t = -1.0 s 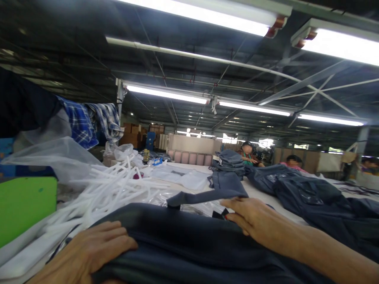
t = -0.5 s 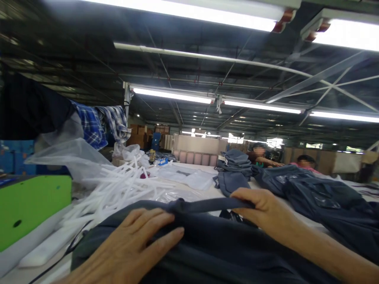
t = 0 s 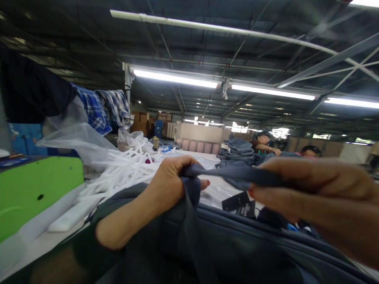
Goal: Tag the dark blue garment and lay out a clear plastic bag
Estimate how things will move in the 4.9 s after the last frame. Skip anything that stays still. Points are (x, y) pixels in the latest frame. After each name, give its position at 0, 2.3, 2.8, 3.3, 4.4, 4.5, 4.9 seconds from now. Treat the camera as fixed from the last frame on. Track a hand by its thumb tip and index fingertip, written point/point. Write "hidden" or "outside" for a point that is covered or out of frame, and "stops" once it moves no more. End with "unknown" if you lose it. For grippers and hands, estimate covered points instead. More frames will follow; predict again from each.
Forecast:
dark blue fabric bag with straps: (198, 248) hidden (156, 257) (144, 282) (167, 241) (166, 242) (165, 246)
black hang tag: (239, 205) hidden hidden hidden (174, 221) (170, 225) (158, 225)

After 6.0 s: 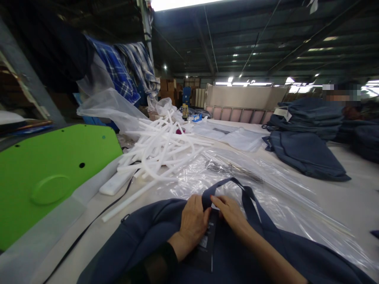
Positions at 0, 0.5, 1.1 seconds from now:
black hang tag: (205, 245) (214, 253) (188, 264)
left hand: (206, 208)/(203, 200) (215, 218)/(209, 217) (204, 241)/(197, 233)

